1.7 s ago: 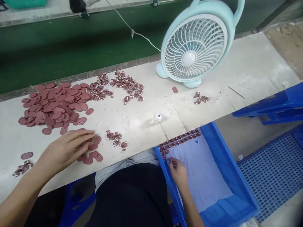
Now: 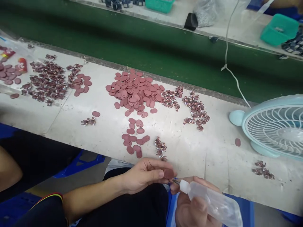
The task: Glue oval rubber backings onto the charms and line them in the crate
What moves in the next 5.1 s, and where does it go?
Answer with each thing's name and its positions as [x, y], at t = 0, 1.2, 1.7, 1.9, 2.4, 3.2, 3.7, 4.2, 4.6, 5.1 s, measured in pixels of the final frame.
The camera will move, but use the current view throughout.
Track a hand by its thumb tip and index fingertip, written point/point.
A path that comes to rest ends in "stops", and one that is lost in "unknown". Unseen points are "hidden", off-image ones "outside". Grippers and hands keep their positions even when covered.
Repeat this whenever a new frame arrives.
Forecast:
clear glue bottle with needle tip: [211, 202] [206, 199] [206, 160] [209, 159] stops
maroon oval rubber backing: [168, 173] [163, 169] [156, 162] [145, 154] [143, 158] [157, 171] [159, 168] [160, 170] [161, 169] [195, 188]
maroon metal charm: [164, 158] [164, 158] [164, 158] [164, 158] [164, 162] [163, 172] [162, 168] [164, 169] [164, 168] [201, 190]
left hand: [166, 173]/[172, 166] [163, 171]/[170, 164] [155, 162]/[162, 157] [143, 154]/[149, 148] [142, 158]/[148, 152] [155, 176]/[157, 166] [158, 173]/[157, 174] [160, 173]/[160, 176] [160, 172]/[162, 176] [148, 145]/[150, 140]
right hand: [201, 193]/[200, 181] [190, 190]/[190, 176] [219, 167]/[214, 156] [198, 171]/[202, 161] [171, 168]/[162, 159] [162, 178]/[162, 171] [163, 173]/[164, 170] [164, 175]/[166, 172] [166, 174]/[167, 170] [201, 196]/[203, 192]

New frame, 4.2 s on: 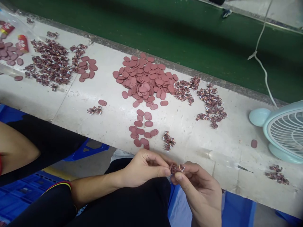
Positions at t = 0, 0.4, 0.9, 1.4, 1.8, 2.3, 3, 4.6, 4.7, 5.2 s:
clear glue bottle with needle tip: [223, 160] [223, 160] [223, 160] [223, 160] [223, 160] [223, 160] [233, 183] [222, 204] [234, 194] [224, 165]
maroon oval rubber backing: [174, 169] [174, 168] [205, 187] [191, 191] [183, 180] [182, 182] hidden hidden hidden hidden
maroon metal charm: [178, 168] [178, 167] [211, 190] [194, 195] [184, 182] [182, 182] hidden hidden hidden hidden
maroon oval rubber backing: hidden hidden hidden [157, 131] [161, 142] [155, 142] [177, 169] [177, 170] [176, 170] [158, 152]
left hand: [173, 172]/[173, 175] [174, 172]/[175, 176] [157, 140]/[159, 135] [163, 137]/[163, 129] [162, 140]/[161, 132] [152, 140]/[155, 135] [176, 171]/[181, 163] [176, 174]/[181, 163] [176, 172]/[181, 162] [158, 153]/[163, 146]
right hand: [176, 174]/[179, 171] [177, 172]/[179, 169] [210, 195]/[212, 191] [191, 189]/[191, 189] [184, 180]/[186, 179] [193, 183]/[193, 183] [253, 188]/[230, 172] [217, 197]/[220, 188] [243, 194]/[229, 179] [189, 156]/[185, 149]

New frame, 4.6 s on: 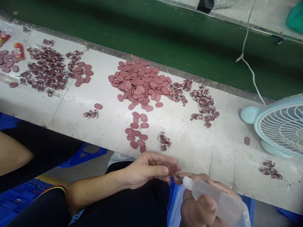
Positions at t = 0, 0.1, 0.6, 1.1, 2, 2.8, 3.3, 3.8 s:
clear glue bottle with needle tip: [215, 201] [227, 190] [218, 162] stops
maroon oval rubber backing: [172, 169] [171, 169] [153, 152] [153, 153] [167, 167] [172, 168] [214, 198] [191, 186]
maroon metal charm: hidden hidden hidden [174, 146] [171, 167] [175, 167] [216, 198] [192, 188]
left hand: [171, 173]/[176, 162] [171, 170]/[175, 161] [153, 153]/[157, 146] [152, 155]/[156, 147] [166, 174]/[164, 170] [168, 173]/[169, 168] [145, 137]/[148, 136] unknown
right hand: [209, 192]/[212, 184] [233, 188]/[221, 175] [183, 155]/[180, 148] [176, 147]/[176, 145] [171, 171]/[171, 167] [176, 171]/[178, 167] [217, 199]/[219, 200] [190, 184]/[192, 185]

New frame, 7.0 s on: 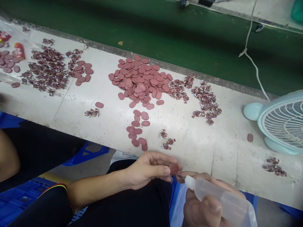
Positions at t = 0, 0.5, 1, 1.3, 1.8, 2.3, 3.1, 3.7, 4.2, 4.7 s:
clear glue bottle with needle tip: [220, 202] [215, 159] stops
maroon oval rubber backing: [173, 169] [153, 153] [153, 155] [158, 159] [166, 166] [167, 164] [196, 181] [191, 192] [186, 185] hidden
maroon metal charm: [171, 141] [171, 141] [177, 140] [177, 160] [171, 165] [171, 163] [202, 183] [194, 195] [187, 188] hidden
maroon oval rubber backing: hidden hidden hidden hidden hidden hidden hidden [143, 144] [149, 149] [158, 160]
left hand: [173, 172]/[177, 162] [153, 155]/[156, 148] [152, 156]/[156, 148] [159, 164]/[161, 153] [164, 171]/[163, 165] [165, 170]/[164, 168] [143, 151]/[150, 146] [146, 149]/[154, 142] [147, 148]/[154, 142] [154, 156]/[161, 152]
right hand: [214, 191]/[211, 183] [226, 161]/[202, 155] [173, 138]/[177, 142] [177, 162]/[176, 155] [170, 171]/[169, 166] [170, 170]/[169, 165] [203, 186]/[204, 182] [192, 191]/[192, 191] [185, 184]/[186, 183] [235, 192]/[206, 178]

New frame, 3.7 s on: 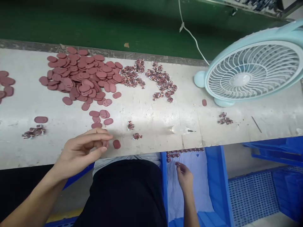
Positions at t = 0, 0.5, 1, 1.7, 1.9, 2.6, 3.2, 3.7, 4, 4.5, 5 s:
clear glue bottle with needle tip: [179, 131] [179, 131] [179, 131] [172, 162] [169, 163] [168, 165] [184, 140] [177, 129] stops
maroon metal charm: [181, 166] [175, 163] hidden hidden hidden hidden hidden hidden hidden hidden hidden
maroon oval rubber backing: [98, 144] [106, 146] [115, 153] [131, 158] [129, 157] [128, 156] [125, 155] [103, 143] [105, 146] [115, 153] [120, 155]
maroon metal charm: [137, 136] [137, 136] [137, 136] [137, 136] [137, 136] [137, 136] [137, 136] [137, 136] [138, 135] [132, 154] [129, 151]
left hand: [106, 147]/[111, 138] [105, 146]/[110, 137] [110, 151]/[115, 145] [132, 163]/[136, 149] [132, 164]/[135, 150] [133, 162]/[136, 149] [128, 160]/[131, 148] [102, 146]/[104, 136] [104, 148]/[108, 139] [118, 158]/[121, 146] [120, 161]/[120, 156]
right hand: [178, 164]/[179, 164] [172, 161]/[174, 160] [198, 150]/[178, 149] [160, 159]/[164, 150] [155, 155]/[160, 150] [156, 160]/[159, 153] [184, 137]/[176, 129] [147, 141]/[146, 142] [132, 135]/[137, 137] [132, 158]/[128, 151] [130, 158]/[130, 152]

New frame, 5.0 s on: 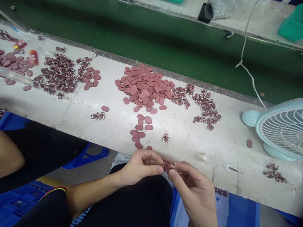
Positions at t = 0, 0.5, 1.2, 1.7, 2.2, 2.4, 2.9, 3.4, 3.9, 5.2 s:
clear glue bottle with needle tip: [215, 162] [215, 162] [215, 162] [215, 162] [215, 162] [215, 162] [215, 162] [215, 162] [215, 162] [224, 195]
maroon oval rubber backing: [167, 166] [167, 166] [169, 166] [213, 188] [206, 203] [196, 197] [193, 194] [193, 191] hidden hidden
maroon metal charm: [171, 165] [171, 164] [173, 164] [219, 190] [209, 207] [198, 201] [195, 197] [193, 191] hidden hidden
maroon oval rubber backing: [150, 148] [150, 148] [150, 148] [150, 148] [149, 151] [153, 155] [155, 152] [155, 152] [172, 168] [174, 168]
left hand: [165, 171]/[164, 166] [165, 169]/[165, 169] [167, 172]/[168, 171] [140, 151]/[145, 147] [151, 153]/[152, 153] [153, 159]/[152, 162] [155, 155]/[160, 152] [151, 151]/[155, 146] [169, 168]/[172, 161] [173, 173]/[180, 164]
right hand: [171, 172]/[170, 165] [170, 171]/[169, 165] [171, 171]/[173, 165] [219, 193]/[220, 193] [209, 202]/[208, 204] [195, 196]/[195, 196] [192, 193]/[193, 193] [204, 194]/[204, 196] [227, 165]/[219, 152] [204, 188]/[204, 170]

